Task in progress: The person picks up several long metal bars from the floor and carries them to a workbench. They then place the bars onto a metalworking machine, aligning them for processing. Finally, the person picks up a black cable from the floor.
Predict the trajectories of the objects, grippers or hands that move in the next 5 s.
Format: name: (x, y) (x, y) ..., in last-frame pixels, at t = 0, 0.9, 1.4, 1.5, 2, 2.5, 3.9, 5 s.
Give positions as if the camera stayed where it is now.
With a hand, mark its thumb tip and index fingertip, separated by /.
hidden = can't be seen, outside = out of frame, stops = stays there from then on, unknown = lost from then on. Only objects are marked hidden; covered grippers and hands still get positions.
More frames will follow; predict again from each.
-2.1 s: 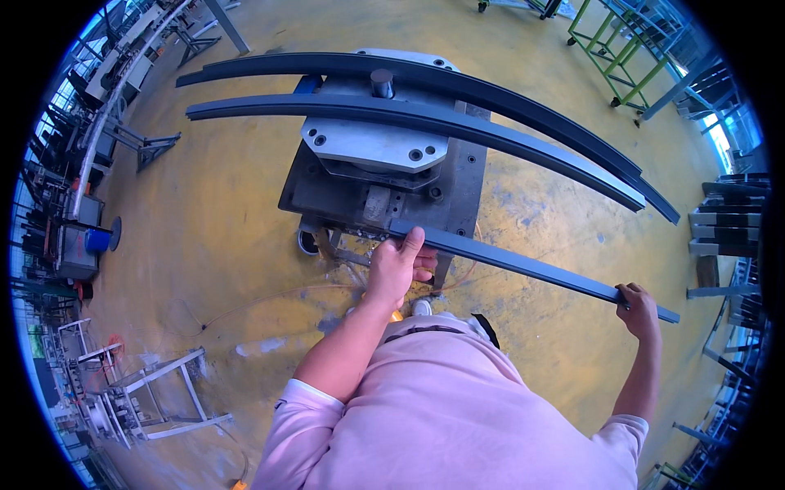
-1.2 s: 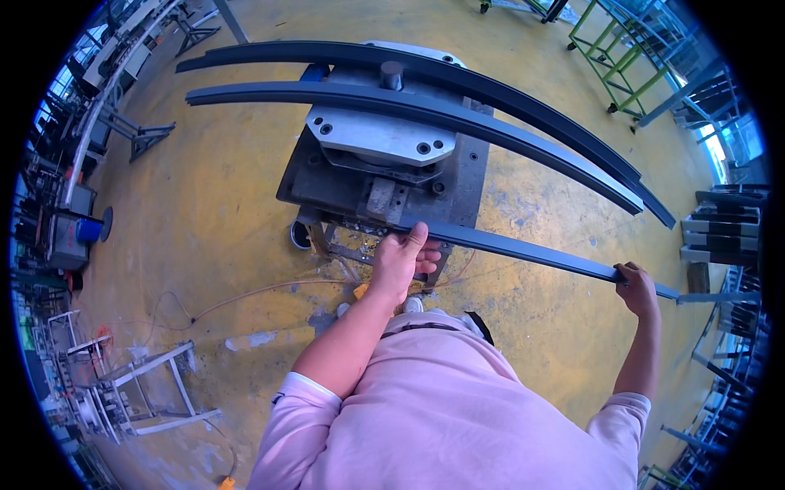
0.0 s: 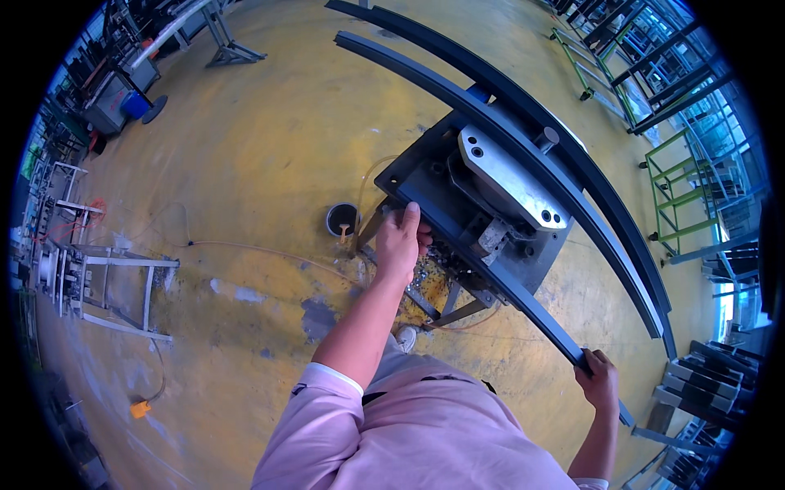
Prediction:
long dark metal bar: (515, 294) (523, 305) (504, 291) (485, 271) (426, 215) (418, 207) (408, 201) (571, 107)
left hand: (414, 202)/(419, 219) (405, 201)/(404, 220) (420, 209)/(419, 223) (419, 208)/(417, 222) (361, 162)/(364, 176) (351, 153)/(356, 166) (341, 143)/(348, 150) (523, 51)/(525, 72)
right hand: (579, 371)/(583, 354) (584, 388)/(596, 367) (604, 408)/(615, 395) (586, 390)/(598, 376) (528, 330)/(542, 306) (521, 317)/(535, 300) (517, 320)/(529, 304) (630, 211)/(643, 192)

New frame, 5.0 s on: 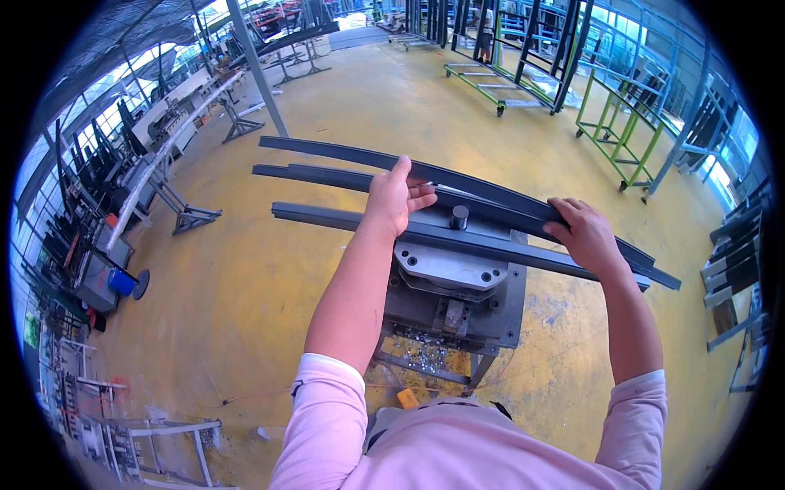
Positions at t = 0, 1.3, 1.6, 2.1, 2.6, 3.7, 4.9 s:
long dark metal bar: (464, 243) (464, 242) (464, 247) (558, 372) (575, 356) (568, 352) (512, 337)
left hand: (404, 158)/(416, 171) (378, 255)/(385, 261) (363, 252)/(373, 258) (446, 354)/(452, 357) (475, 338)/(478, 343) (445, 334)/(454, 337) (396, 314)/(404, 324)
right hand: (548, 228)/(552, 203) (526, 264)/(529, 245) (548, 280)/(552, 261) (641, 380)/(641, 366) (649, 373)/(649, 360) (631, 364)/(633, 349) (604, 362)/(604, 348)

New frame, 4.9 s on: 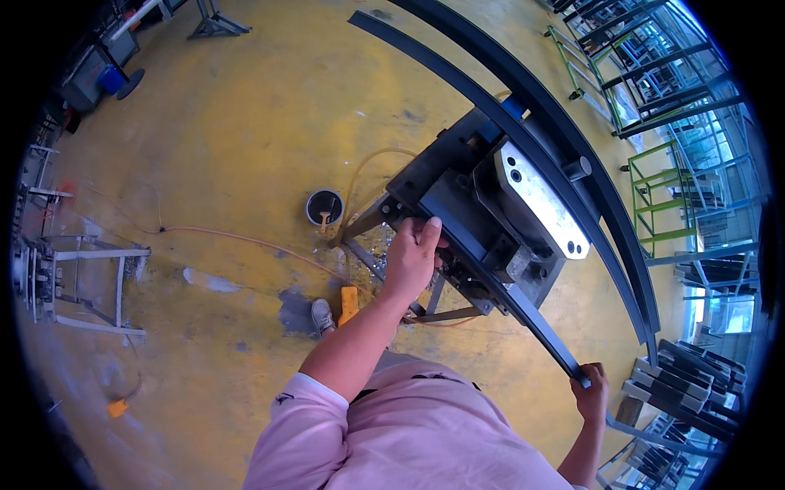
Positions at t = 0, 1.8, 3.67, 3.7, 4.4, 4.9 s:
long dark metal bar: (515, 306) (528, 320) (435, 222) stops
left hand: (437, 218)/(434, 232) (416, 215)/(419, 228) (364, 152)/(360, 157) (365, 153)/(361, 158) (371, 156)/(366, 161) (361, 147)/(365, 154)
right hand: (574, 383)/(582, 372) (566, 381)/(575, 369) (518, 329)/(526, 327) stops

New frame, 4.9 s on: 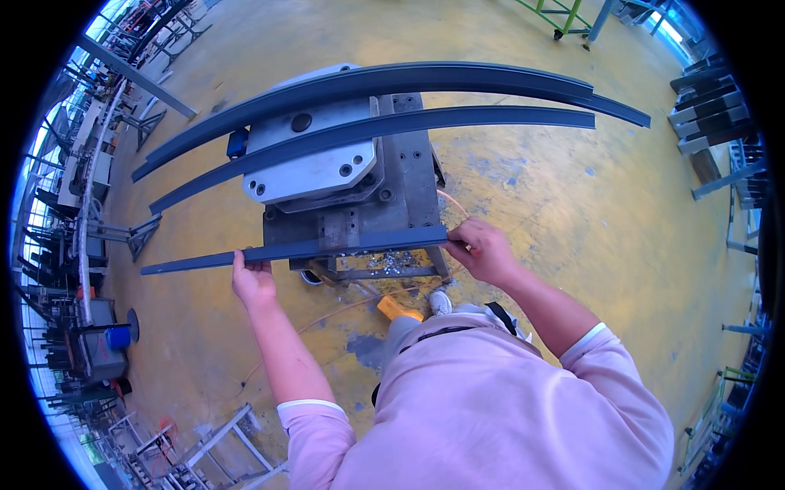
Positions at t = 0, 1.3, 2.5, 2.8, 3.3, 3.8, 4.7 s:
long dark metal bar: (292, 250) (268, 82) hidden hidden hidden hidden hidden
long dark metal bar: (358, 130) (358, 130) (353, 137) (365, 190) (544, 240) (536, 219) (521, 219)
left hand: (234, 250)/(243, 248) (177, 111)/(201, 109) (192, 180)/(203, 180) (157, 233)/(165, 227) (395, 249)/(406, 247) (387, 238)/(402, 243) (351, 244)/(366, 246)
right hand: (447, 246)/(452, 243) (464, 57)/(451, 39) (460, 132)/(439, 106) (563, 187)/(551, 163) (607, 253)/(607, 239) (602, 230)/(598, 207) (591, 236)/(583, 211)

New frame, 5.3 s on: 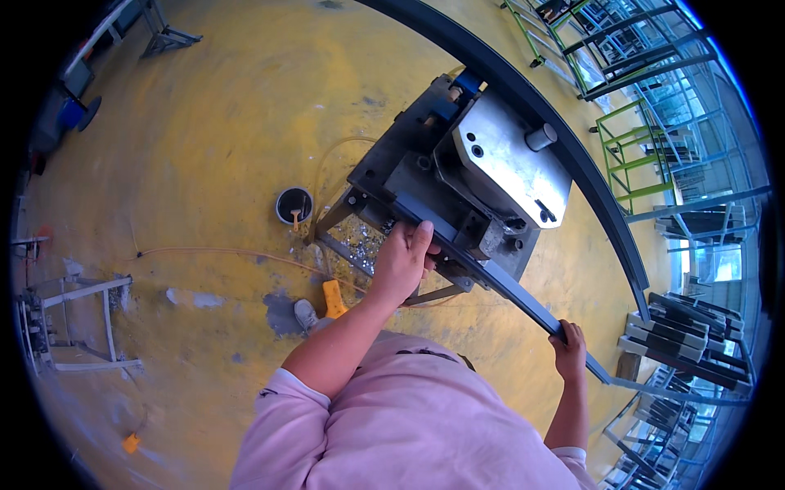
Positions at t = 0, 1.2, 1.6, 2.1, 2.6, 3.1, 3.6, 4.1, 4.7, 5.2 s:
long dark metal bar: (509, 288) (498, 283) (511, 296) (509, 300) (496, 298) (476, 270) (407, 210) (405, 209) (405, 207) (396, 203)
left hand: (430, 224)/(427, 240) (399, 203)/(400, 218) (383, 199)/(382, 219) (377, 197)/(375, 217) (380, 196)/(381, 215) (321, 146)/(324, 160) (298, 133)/(298, 139) (296, 133)/(297, 137) (300, 135)/(300, 142) (287, 130)/(301, 134)
right hand: (552, 340)/(559, 322) (543, 339)/(551, 318) (539, 337)/(550, 314) (576, 372)/(600, 351) (594, 383)/(601, 377) (562, 355)/(572, 347) (507, 309)/(520, 296) (504, 308)/(519, 294) stops

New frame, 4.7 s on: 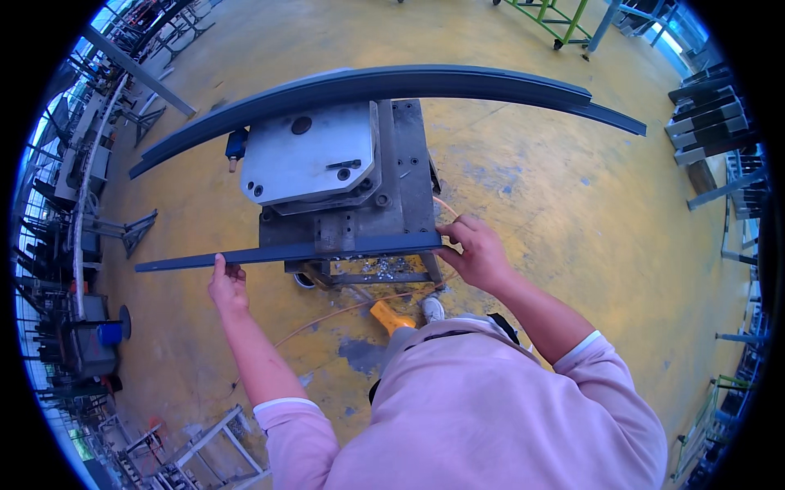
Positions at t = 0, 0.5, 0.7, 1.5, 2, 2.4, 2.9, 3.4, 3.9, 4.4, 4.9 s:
long dark metal bar: (286, 251) (280, 253) (263, 255) (210, 125) hidden hidden hidden hidden hidden hidden hidden
bundle of long dark metal bars: (362, 85) (362, 85) (362, 85) (362, 85) (337, 98) (337, 105) (239, 126) (223, 327) (186, 300) (147, 220) (157, 155)
left hand: (217, 255)/(224, 257) (211, 258)/(223, 251) (189, 260)/(200, 255) (135, 153)/(158, 141) (203, 115)/(215, 139) (185, 127)/(212, 138) (115, 185)/(130, 152) (179, 333)/(184, 323) (166, 310)/(171, 301) (120, 224)/(128, 214) (135, 151)/(144, 149)
right hand: (438, 254)/(440, 233) (436, 255)/(436, 236) (418, 265)/(412, 246) (331, 132)/(312, 74) (460, 95)/(450, 61) (460, 119)/(431, 67) (374, 100)/(320, 54) (240, 383)/(225, 339) (180, 342)/(176, 297) (136, 244)/(145, 234) (137, 166)/(145, 164)

